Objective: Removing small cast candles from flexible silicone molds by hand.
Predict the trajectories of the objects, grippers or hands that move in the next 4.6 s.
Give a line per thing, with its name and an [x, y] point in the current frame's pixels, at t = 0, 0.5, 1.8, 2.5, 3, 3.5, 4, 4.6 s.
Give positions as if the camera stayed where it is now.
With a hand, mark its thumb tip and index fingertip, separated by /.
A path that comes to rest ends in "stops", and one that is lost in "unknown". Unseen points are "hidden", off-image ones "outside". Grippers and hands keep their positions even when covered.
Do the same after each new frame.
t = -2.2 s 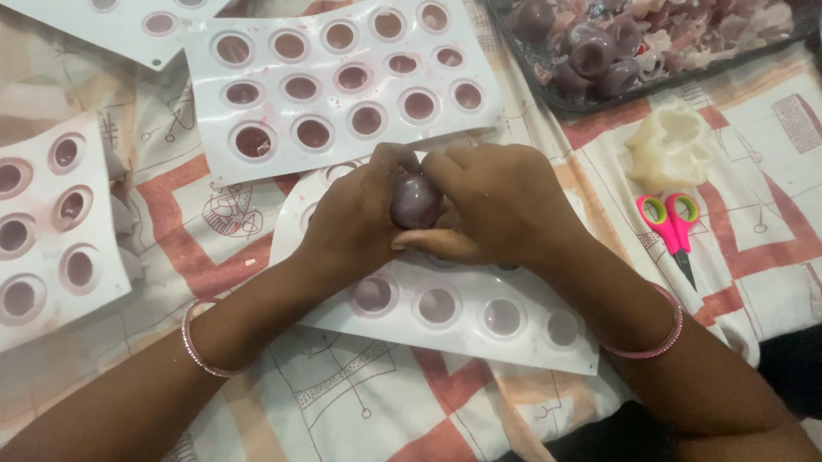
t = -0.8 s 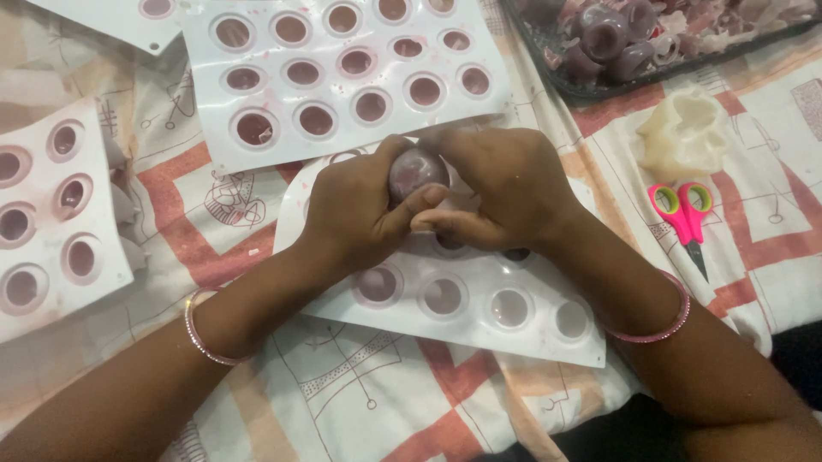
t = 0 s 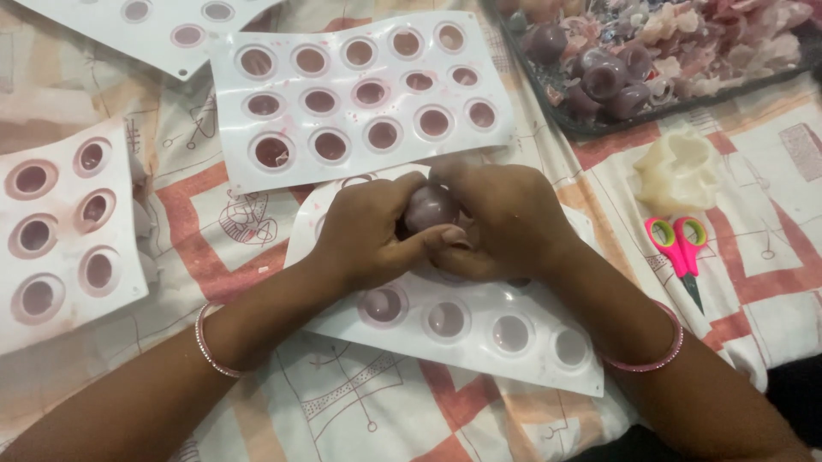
white silicone mold with dark purple candles: [447, 272] [451, 272] [458, 278] [459, 277] [460, 273] [460, 277] [463, 280] [456, 295]
round purple candle: [432, 212] [711, 55] [659, 103] stops
thin small stick: hidden hidden [521, 171] [530, 153] [513, 162] [494, 173] [499, 169] hidden
left hand: [458, 241]/[428, 202] [439, 217]/[414, 233] [467, 241]/[480, 182] [478, 248]/[464, 217] [476, 208]/[466, 213] [487, 226]/[478, 168] [471, 202]/[461, 198] [458, 229]/[451, 184]
right hand: [425, 240]/[436, 177] [758, 44]/[712, 66] [564, 95]/[526, 160] [557, 96]/[522, 151] [482, 161]/[479, 176] [502, 145]/[499, 161] [497, 195]/[505, 205] [483, 231]/[486, 212]

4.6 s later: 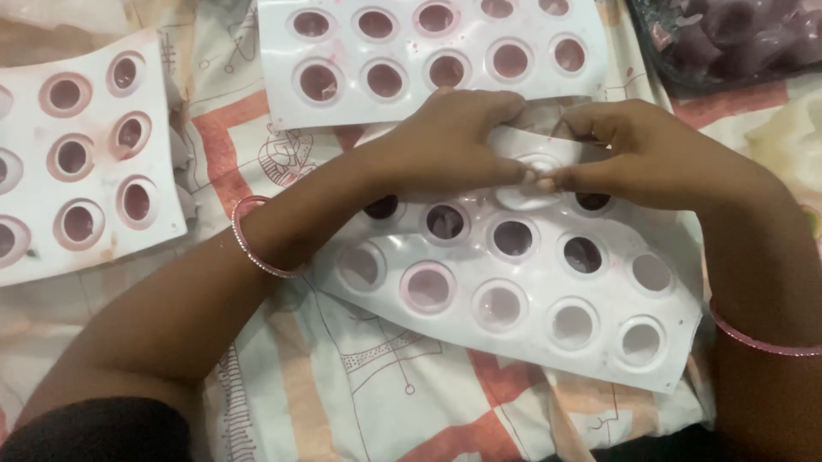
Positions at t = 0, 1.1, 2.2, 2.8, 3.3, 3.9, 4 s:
white silicone mold with dark purple candles: [507, 250] [510, 247] [478, 225] [485, 189] [484, 187] [480, 195] [475, 197]
round purple candle: [592, 198] [592, 198] hidden [546, 108] [546, 94] [557, 119] [548, 121]
left hand: [525, 177]/[519, 126] [514, 199]/[520, 124] [569, 159]/[530, 135] [566, 87]/[525, 92] [559, 74]/[546, 67] [577, 86]/[568, 73] [561, 88]/[558, 72]
right hand: [549, 183]/[552, 163] [554, 175]/[577, 169] [579, 163]/[585, 151] [618, 129]/[587, 101] [571, 135]/[552, 102] [541, 168]/[541, 118] [550, 161]/[553, 104]

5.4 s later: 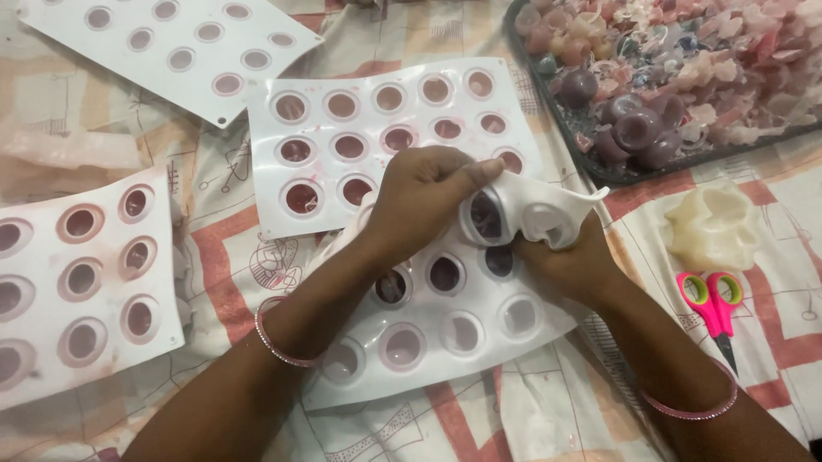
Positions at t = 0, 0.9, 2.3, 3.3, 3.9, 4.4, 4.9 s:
white silicone mold with dark purple candles: [439, 280] [430, 285] [445, 284] [433, 286] [433, 288] [433, 283] [427, 294]
round purple candle: [485, 216] [476, 211] [495, 207] hidden [483, 226] [472, 229] [464, 228]
left hand: [492, 167]/[484, 191] [490, 166]/[471, 196] [506, 176]/[471, 191] [510, 198]/[468, 197] [498, 176]/[473, 200] [491, 178]/[444, 200] [492, 174]/[435, 214]
right hand: [515, 243]/[511, 208] [500, 250]/[493, 192] [511, 238]/[503, 183] [499, 240]/[496, 209] [490, 248]/[485, 198] [498, 249]/[492, 208] [497, 258]/[490, 212]

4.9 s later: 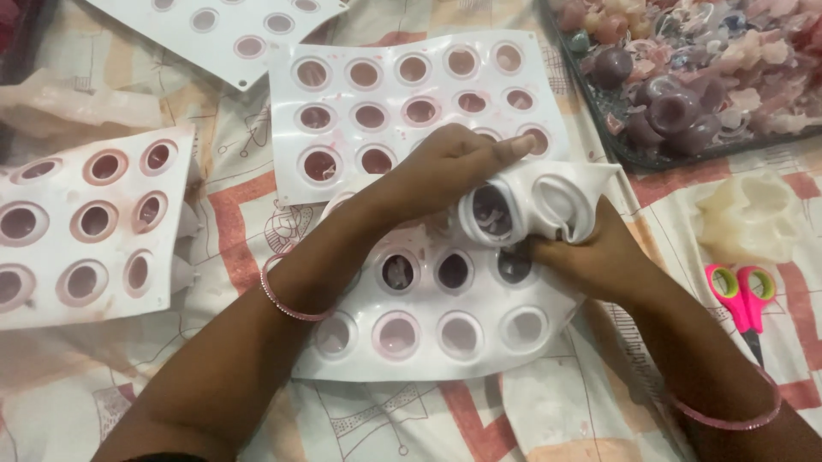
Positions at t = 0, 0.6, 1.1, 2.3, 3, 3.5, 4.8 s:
white silicone mold with dark purple candles: [450, 276] [447, 276] [444, 278] [455, 274] [465, 261] stops
round purple candle: [492, 210] [481, 211] [484, 213] [499, 219] [518, 186] [526, 188] [537, 187]
thin small stick: hidden hidden hidden hidden [584, 123] [544, 142] [533, 151]
left hand: [527, 152]/[463, 194] [525, 156]/[482, 198] [524, 146]/[482, 192] [526, 138]/[524, 170] [523, 137]/[523, 174] [519, 150]/[516, 164] [526, 147]/[512, 168]
right hand: [525, 244]/[520, 195] [520, 258]/[510, 217] [525, 252]/[515, 210] [518, 241]/[511, 197] [578, 134]/[581, 108] [520, 203]/[530, 139] [551, 188]/[527, 147]

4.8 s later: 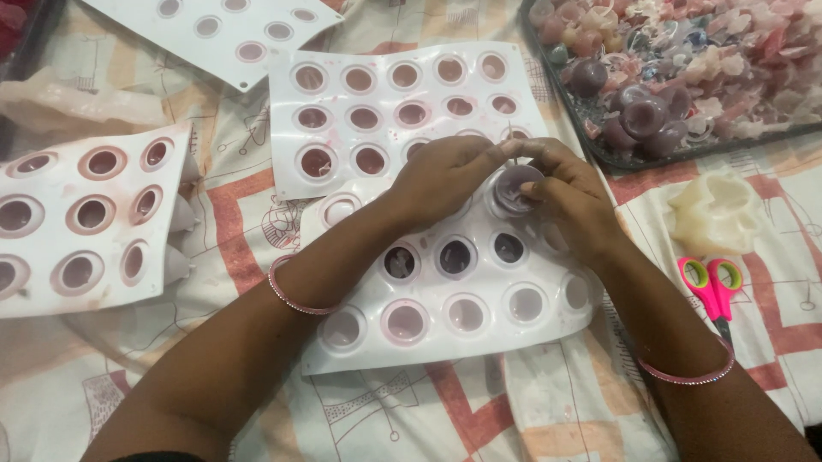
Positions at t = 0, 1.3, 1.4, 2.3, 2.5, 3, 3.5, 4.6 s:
round purple candle: [519, 187] [527, 180] [527, 178] [515, 159] [514, 156] [522, 167] [534, 167] [719, 92]
thin small stick: [515, 154] [555, 152] [558, 157] hidden hidden hidden hidden hidden
left hand: [508, 148]/[496, 170] [524, 220]/[516, 157] [526, 218]/[516, 153] [514, 144]/[492, 167] [501, 129]/[485, 171] [506, 147]/[492, 175] [504, 155]/[497, 175] [521, 183]/[504, 176]
right hand: [532, 188]/[510, 150] [553, 159]/[546, 139] [566, 150]/[555, 135] [498, 193]/[516, 159] [498, 191]/[516, 167] [488, 198]/[527, 173] [495, 188]/[539, 181] [711, 84]/[683, 101]

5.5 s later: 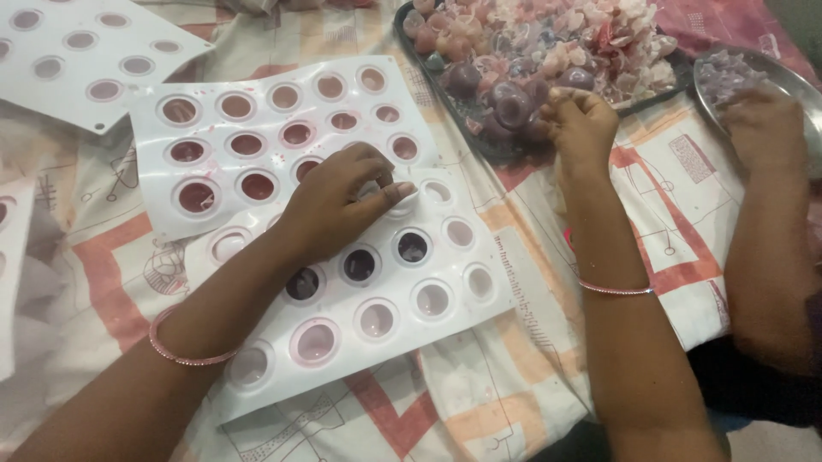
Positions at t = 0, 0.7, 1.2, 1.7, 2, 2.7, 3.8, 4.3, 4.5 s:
white silicone mold with dark purple candles: [358, 269] [357, 267] [363, 274] [367, 277] [364, 280] [367, 280] [378, 271] [377, 276] [384, 258]
thin small stick: hidden hidden [461, 111] [415, 151] [410, 156] [412, 156] hidden hidden hidden
left hand: [405, 191]/[388, 184] [393, 179]/[372, 164] [413, 196]/[374, 175] [397, 205]/[381, 178] [395, 198]/[377, 177] [396, 196]/[374, 173] [402, 210]/[384, 180] [230, 286]/[192, 250] [213, 329]/[186, 313]
right hand: [554, 90]/[556, 95] [528, 114]/[526, 114] [461, 141]/[454, 133] [418, 201]/[420, 173] [419, 205]/[414, 174] [424, 207]/[414, 173] [405, 208]/[432, 194] [421, 211]/[447, 191] [446, 190]/[470, 184]

